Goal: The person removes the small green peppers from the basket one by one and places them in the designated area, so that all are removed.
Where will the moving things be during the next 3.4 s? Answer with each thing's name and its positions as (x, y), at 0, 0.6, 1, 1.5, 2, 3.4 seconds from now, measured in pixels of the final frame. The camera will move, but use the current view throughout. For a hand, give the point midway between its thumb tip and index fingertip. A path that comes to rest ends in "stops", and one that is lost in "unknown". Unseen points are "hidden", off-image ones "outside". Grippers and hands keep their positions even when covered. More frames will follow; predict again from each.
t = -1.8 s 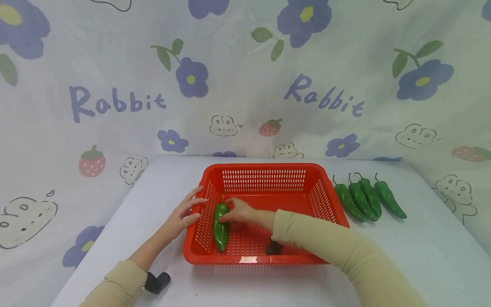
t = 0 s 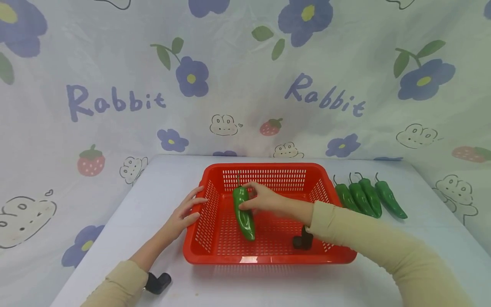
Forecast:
small green pepper: (243, 214) (276, 194) (300, 184) (331, 179) (350, 179) (363, 182)
right hand: (232, 200) (266, 175) (293, 164) (329, 158) (350, 160) (366, 166)

